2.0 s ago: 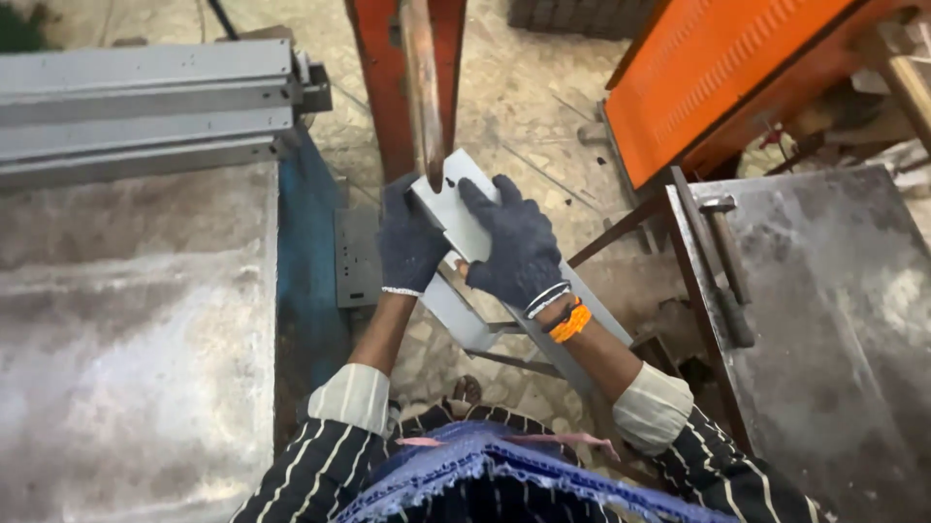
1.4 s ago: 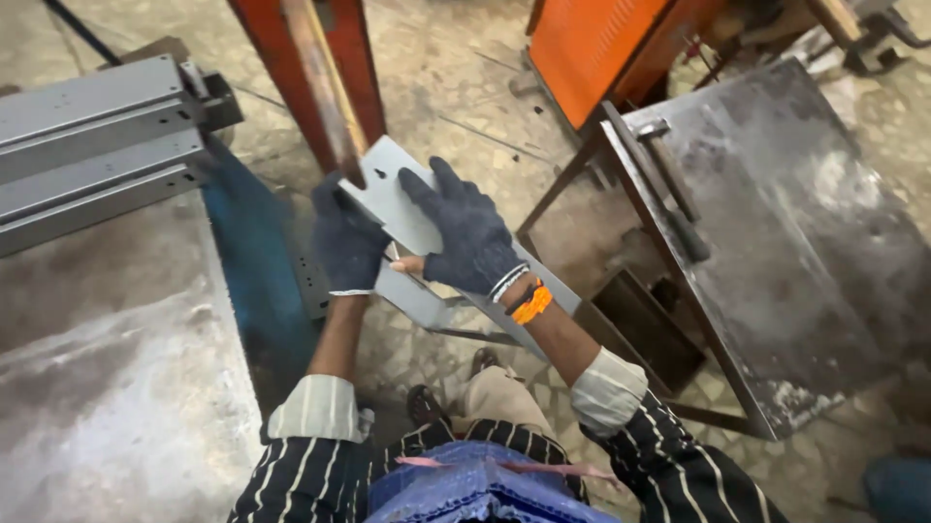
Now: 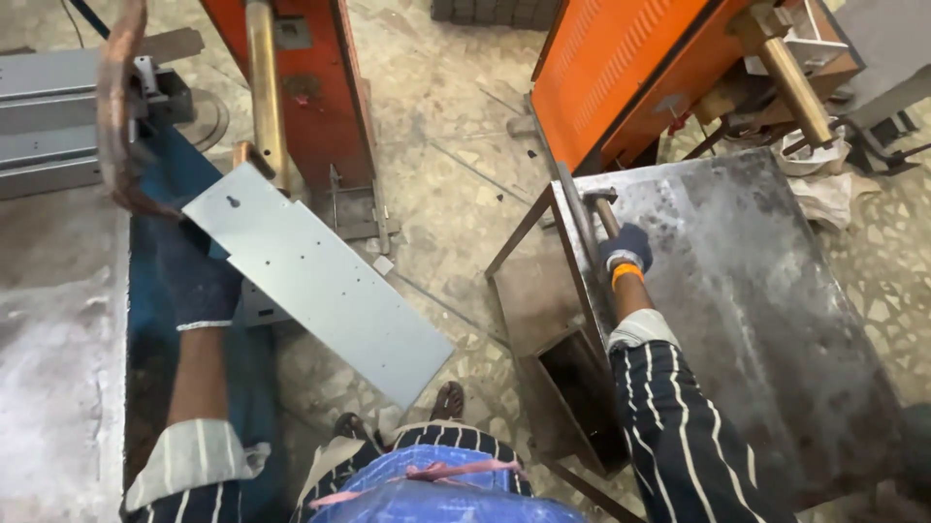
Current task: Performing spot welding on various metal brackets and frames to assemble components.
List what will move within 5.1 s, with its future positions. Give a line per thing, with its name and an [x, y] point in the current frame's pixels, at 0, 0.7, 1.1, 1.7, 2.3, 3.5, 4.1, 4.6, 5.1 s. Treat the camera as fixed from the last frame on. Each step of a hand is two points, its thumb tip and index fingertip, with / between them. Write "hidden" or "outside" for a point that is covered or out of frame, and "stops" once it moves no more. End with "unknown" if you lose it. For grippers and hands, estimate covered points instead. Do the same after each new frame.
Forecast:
grey sheet-metal frame: [320, 283] [332, 300] [313, 291] [293, 319] [302, 308] [308, 300] [334, 306] [339, 306] [342, 296]
wooden-handled hammer: [610, 221] [292, 255] [144, 374] [100, 369] [88, 376] [157, 361] [438, 272] [596, 262] [599, 255]
left hand: [244, 237]/[213, 221] [261, 250]/[206, 224] [250, 247]/[206, 218] [210, 258]/[182, 224] [229, 267]/[206, 222] [249, 268]/[206, 220] [282, 265]/[221, 227] [282, 272]/[227, 241] [271, 260]/[217, 233]
right hand: [606, 241]/[619, 235] [343, 250]/[370, 230] [236, 351]/[244, 312] [206, 366]/[212, 318] [200, 374]/[194, 331] [243, 371]/[223, 326] [444, 288]/[458, 278] [582, 264]/[597, 262] [479, 245]/[481, 224]

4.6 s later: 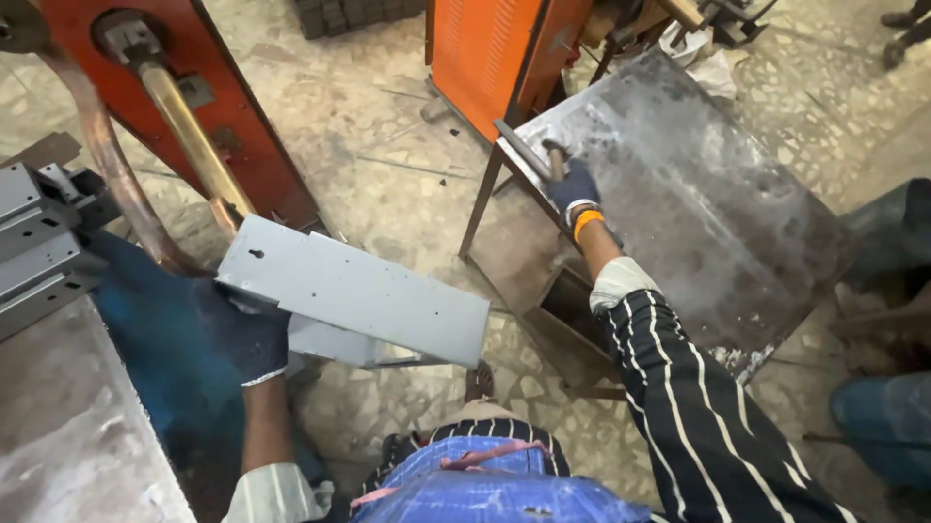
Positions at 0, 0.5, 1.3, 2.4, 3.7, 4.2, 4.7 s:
grey sheet-metal frame: [356, 298] [354, 288] [334, 309] [306, 318] [322, 299] [319, 326] [391, 351]
small flat metal strip: hidden hidden hidden [116, 300] hidden [228, 351] [235, 331]
left hand: [290, 288]/[226, 280] [274, 283]/[212, 277] [282, 290]/[214, 257] [134, 294]/[135, 292] [262, 287]/[212, 256] [225, 345]/[248, 345] [231, 326]/[261, 334]
right hand: [547, 176]/[558, 170] [455, 192]/[448, 173] [327, 327]/[294, 229] [303, 335]/[267, 248] [291, 329]/[237, 248] [307, 346]/[256, 263] [419, 386]/[376, 281]

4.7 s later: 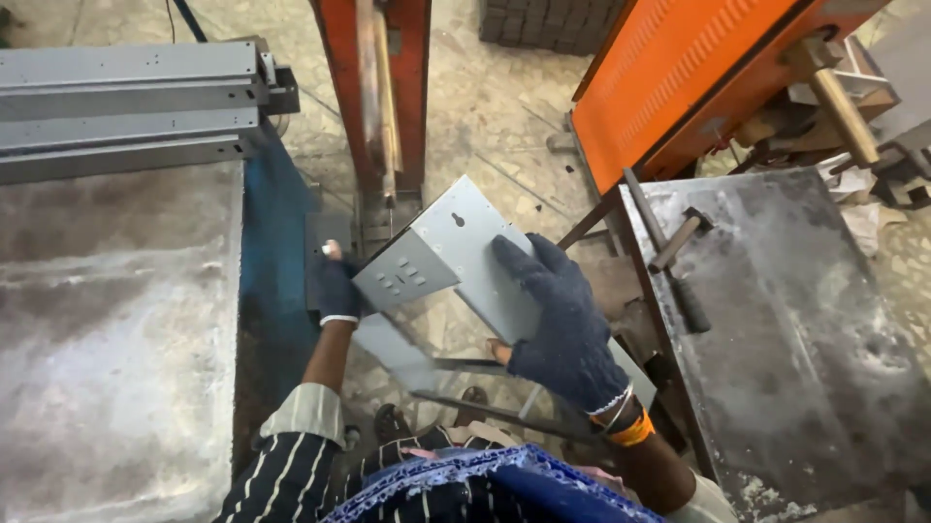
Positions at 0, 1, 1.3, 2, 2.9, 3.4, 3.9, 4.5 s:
grey sheet-metal frame: [487, 305] [467, 264] [466, 245] [460, 230] [460, 229] [456, 252] [487, 275] [421, 292]
left hand: [330, 242]/[347, 260] [352, 262]/[336, 229] [384, 226]/[344, 204] [400, 227]/[358, 202] [403, 231]/[356, 209] [351, 295]/[358, 301] [390, 299]/[380, 274] [453, 299]/[445, 291]
right hand: [494, 347]/[505, 241] [464, 278]/[443, 201] [448, 251]/[422, 178] [447, 246]/[422, 173] [456, 248]/[423, 173] [450, 260]/[430, 183] [520, 306]/[495, 206] [508, 303]/[503, 243]

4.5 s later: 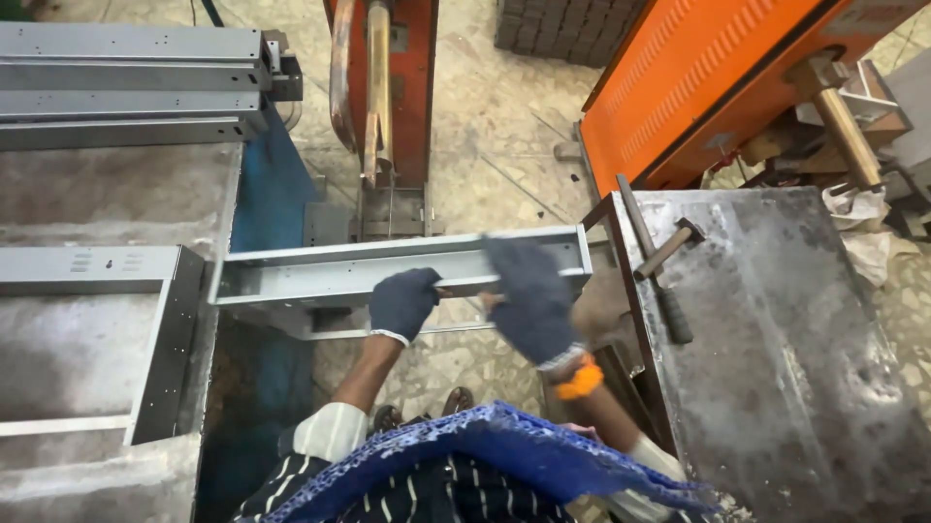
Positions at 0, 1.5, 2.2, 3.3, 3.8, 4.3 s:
grey sheet-metal frame: [407, 279] [373, 268] [366, 312] [312, 312] [301, 254] [301, 248]
left hand: [440, 291]/[433, 283] [287, 203]/[271, 170] [279, 264]/[278, 267] [271, 223]/[295, 231] [267, 158]/[287, 160] [247, 148]/[276, 171]
right hand: [487, 294]/[485, 237] [407, 288]/[437, 272] [436, 329]/[450, 309] [356, 295]/[396, 211] [344, 224]/[371, 145] [344, 215]/[380, 145]

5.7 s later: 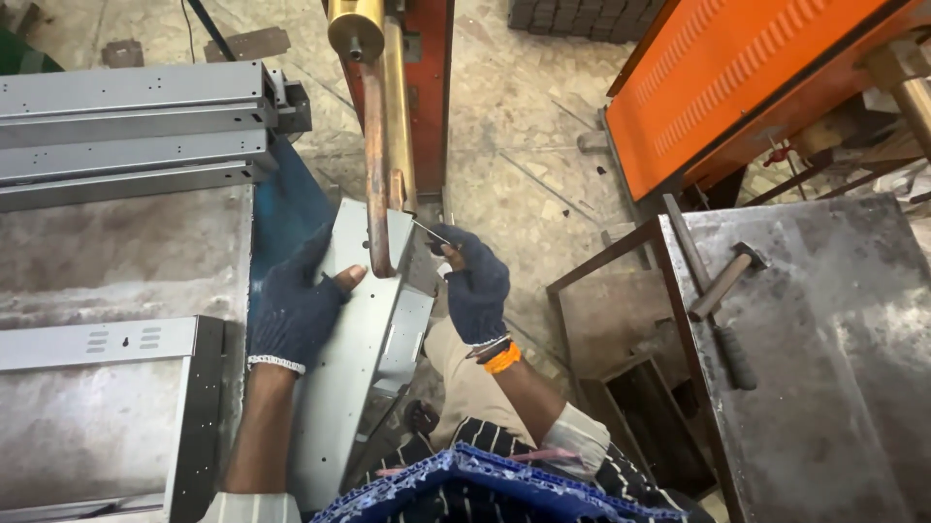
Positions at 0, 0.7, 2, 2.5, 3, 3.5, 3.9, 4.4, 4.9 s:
grey sheet-metal frame: [356, 334] [352, 344] [349, 346] [339, 353] [329, 364] [335, 361] [338, 365] [332, 362] [328, 367]
small flat metal strip: [431, 232] [414, 222] hidden hidden hidden hidden [417, 248] hidden hidden
left hand: [360, 272]/[324, 231] [362, 273]/[327, 230] [361, 272]/[327, 234] [356, 273]/[333, 234] [345, 287]/[327, 248] [347, 298]/[327, 256] stops
right hand: [451, 250]/[440, 229] [425, 224]/[416, 212] [401, 284]/[410, 211] [390, 276]/[410, 223] [387, 291]/[399, 232] [387, 300]/[400, 237] [406, 253]/[398, 237] [408, 254]/[401, 237] [369, 298]/[403, 238]

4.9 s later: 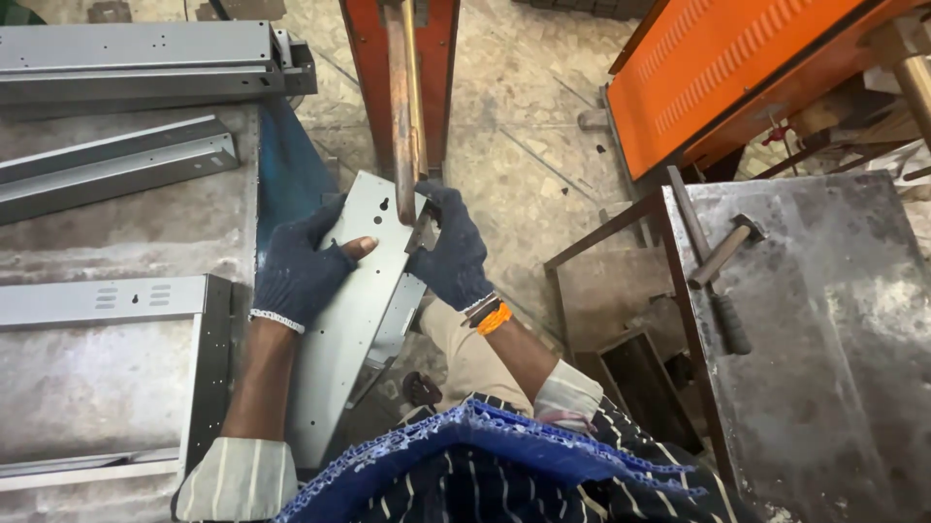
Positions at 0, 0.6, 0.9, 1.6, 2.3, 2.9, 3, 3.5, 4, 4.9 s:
grey sheet-metal frame: [349, 312] [352, 305] [351, 297] [354, 282] [289, 278] [300, 295] [307, 300] [354, 365] [481, 380] [712, 379]
small flat metal strip: hidden hidden hidden hidden hidden hidden hidden [478, 234] [561, 272] [638, 181]
left hand: [368, 243]/[346, 203] [370, 238]/[345, 198] [369, 236]/[340, 195] [371, 204]/[358, 170] [354, 203]/[334, 184] [351, 203]/[341, 203] [351, 205]/[338, 209] [394, 252]/[384, 245] [556, 295]/[540, 298] [632, 199]/[638, 205]
right hand: [388, 248]/[423, 188] [398, 241]/[426, 184] [401, 238]/[425, 184] [413, 218]/[434, 165] [405, 260]/[423, 210] [435, 236]/[433, 213] [440, 236]/[437, 215] [501, 240]/[501, 232] [622, 315]/[611, 288] [704, 364]/[738, 370]

